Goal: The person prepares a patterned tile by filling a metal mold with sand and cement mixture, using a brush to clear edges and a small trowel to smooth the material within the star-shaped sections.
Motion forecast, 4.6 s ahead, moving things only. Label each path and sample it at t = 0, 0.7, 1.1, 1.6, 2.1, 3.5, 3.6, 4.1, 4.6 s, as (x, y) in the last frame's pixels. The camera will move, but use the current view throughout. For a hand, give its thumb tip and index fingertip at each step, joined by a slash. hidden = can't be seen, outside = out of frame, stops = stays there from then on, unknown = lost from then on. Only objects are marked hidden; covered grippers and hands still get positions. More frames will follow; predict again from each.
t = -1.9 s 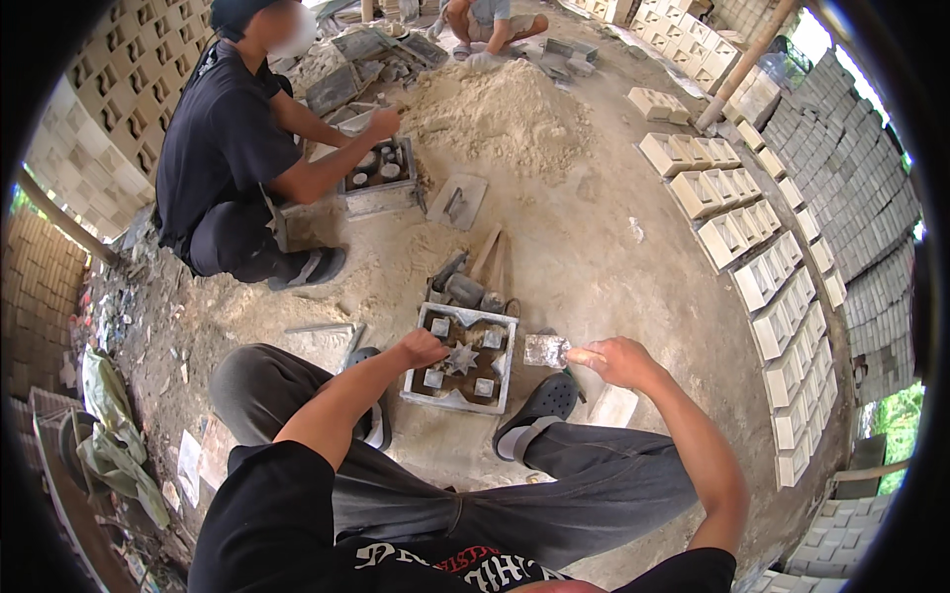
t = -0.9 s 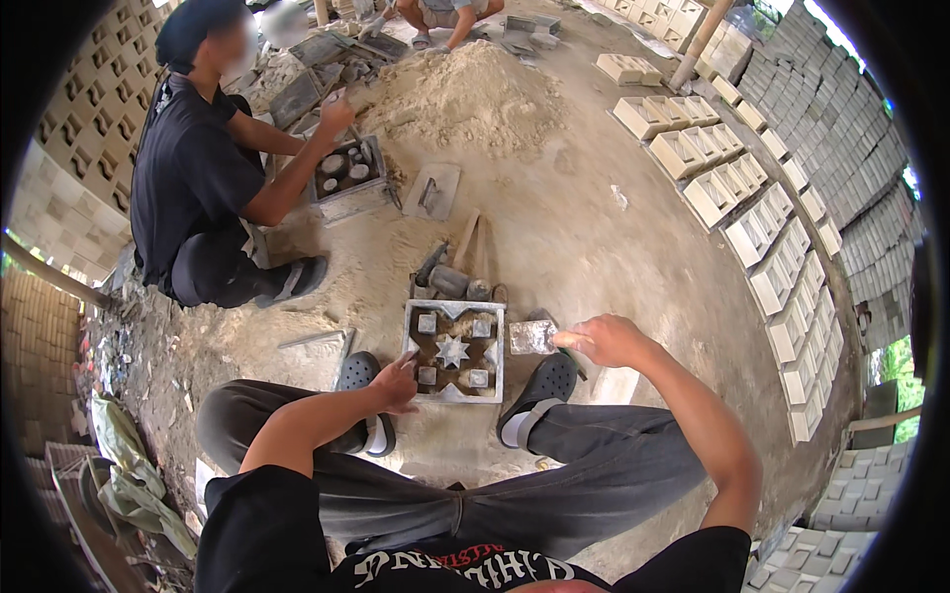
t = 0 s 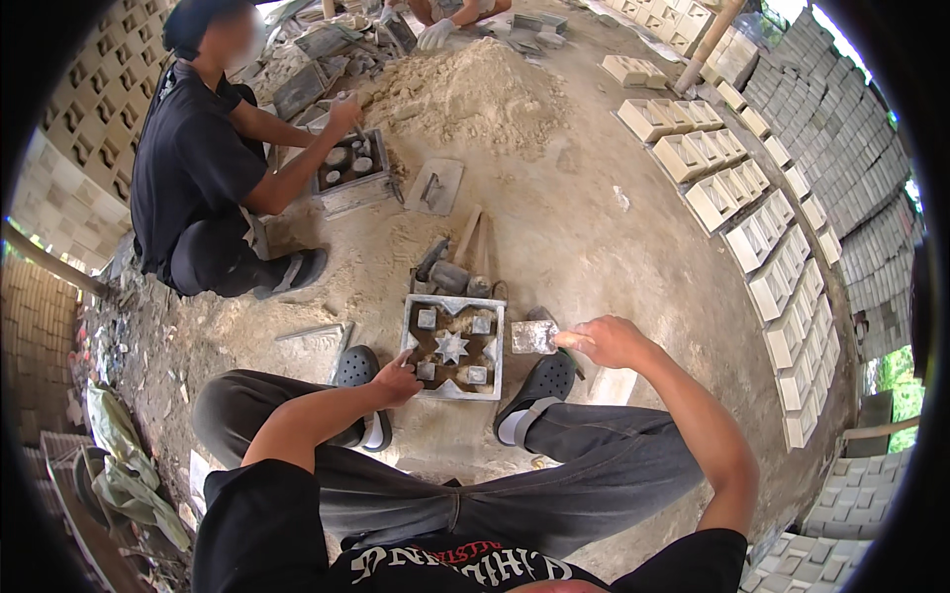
left hand: (406, 391)/(406, 392) (415, 396)/(433, 384) (436, 401)/(451, 376) (429, 339)/(427, 335) (466, 408)/(462, 372) (431, 375)/(421, 365) (415, 356)/(412, 350) (417, 409)/(398, 384) (440, 408)/(433, 374)

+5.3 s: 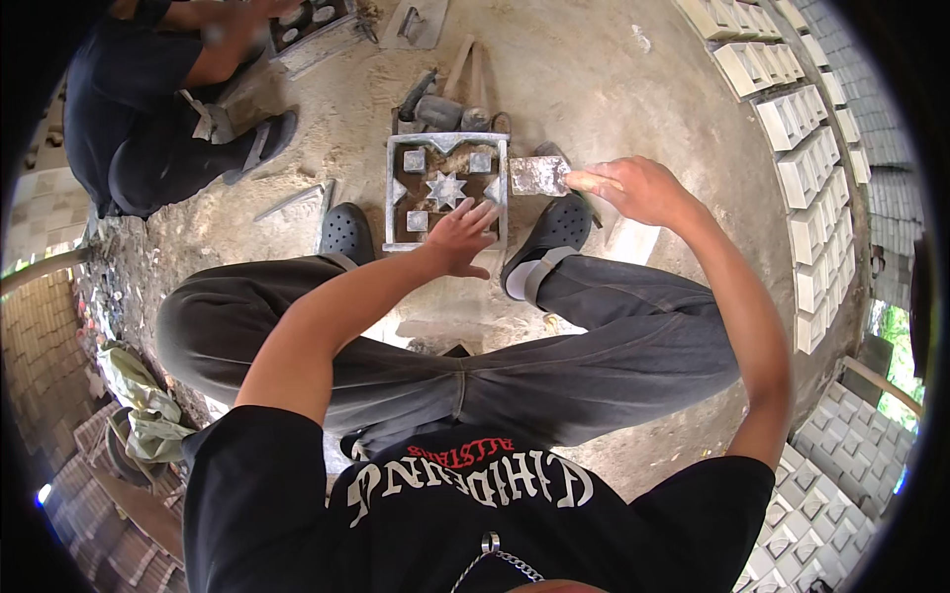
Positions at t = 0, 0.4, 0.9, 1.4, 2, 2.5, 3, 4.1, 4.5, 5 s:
small trowel with wooden handle: (560, 178) (564, 178) (563, 176) (563, 175) (568, 171) (564, 172) (567, 172) (561, 116) stops
green-handled metal tamping tool: (554, 154) (554, 154) (554, 154) (554, 154) (554, 154) (554, 154) (554, 154) (554, 154) (554, 154) (547, 135)
left hand: (487, 276)/(490, 238) (488, 282)/(480, 235) (501, 257)/(481, 212) (472, 242)/(465, 185) (494, 203)/(461, 171) (480, 203)/(463, 167) (437, 184)/(421, 148) (448, 242)/(400, 176) (440, 253)/(411, 178) (439, 251)/(413, 179)
right hand: (595, 185)/(582, 179) (601, 185)/(591, 175) (599, 184)/(589, 176) (600, 183)/(587, 174) (604, 182)/(590, 174) (608, 184)/(595, 171) (610, 179)/(600, 170) (573, 193)/(588, 196) (577, 189)/(592, 182) (580, 146)/(583, 149)

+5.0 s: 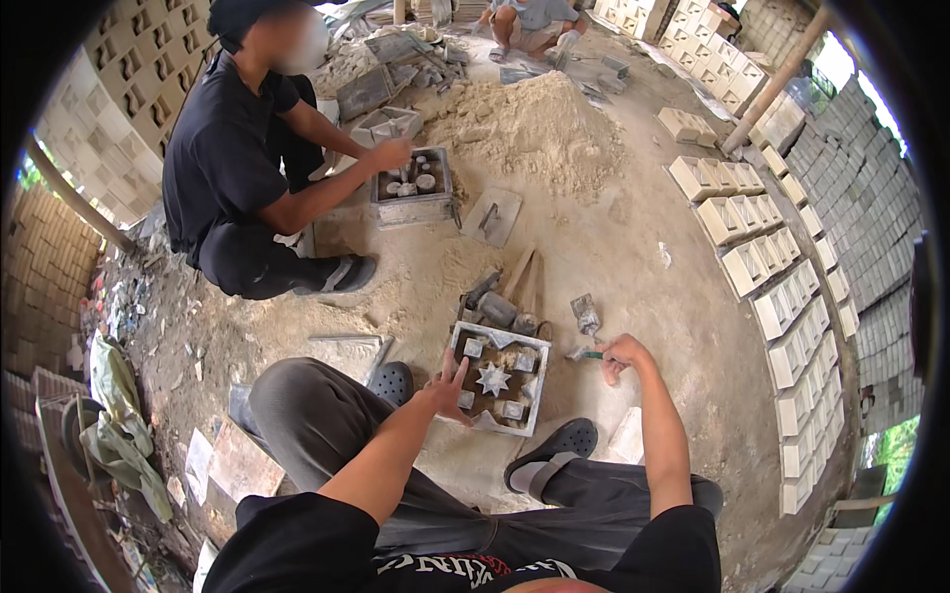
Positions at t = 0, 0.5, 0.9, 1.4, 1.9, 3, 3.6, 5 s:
green-handled metal tamping tool: (591, 354) (608, 350) (607, 360) (596, 378) (566, 347) (529, 313) (531, 320) (534, 319)
left hand: (471, 427)/(464, 360) (500, 448)/(520, 411) (477, 401)/(448, 349) (475, 427)/(446, 359) (476, 429)/(445, 360) unknown
right hand: (604, 357)/(605, 360) (611, 334)/(605, 345) (622, 324)/(608, 341) (633, 315)/(624, 350) (611, 333)/(599, 364) (545, 329)/(545, 350) (543, 321)/(542, 343) (538, 318)/(538, 339)

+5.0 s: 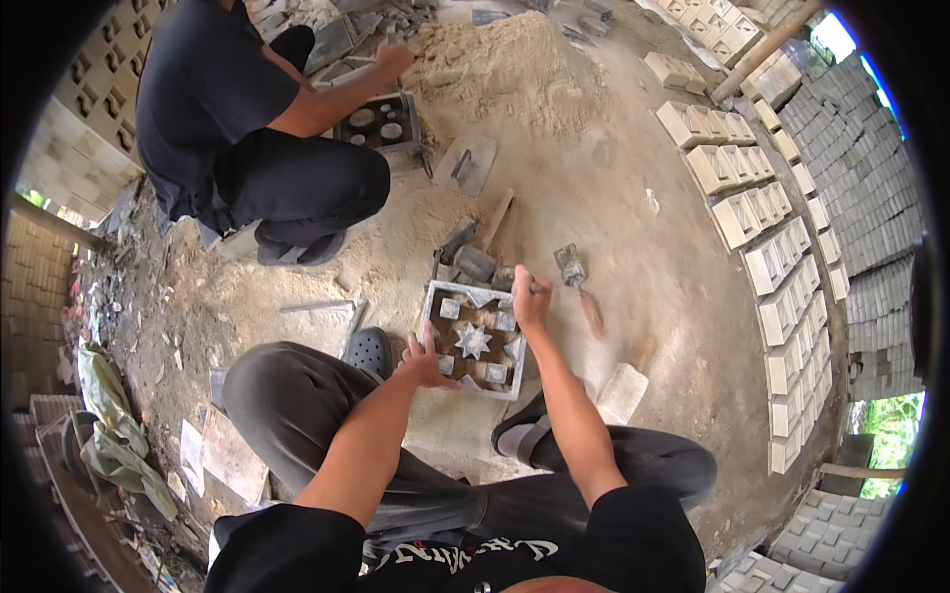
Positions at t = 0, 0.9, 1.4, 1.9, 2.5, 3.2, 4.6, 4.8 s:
green-handled metal tamping tool: (514, 301) (516, 301) (520, 302) (518, 306) (513, 307) (523, 305) (498, 315) (500, 312)

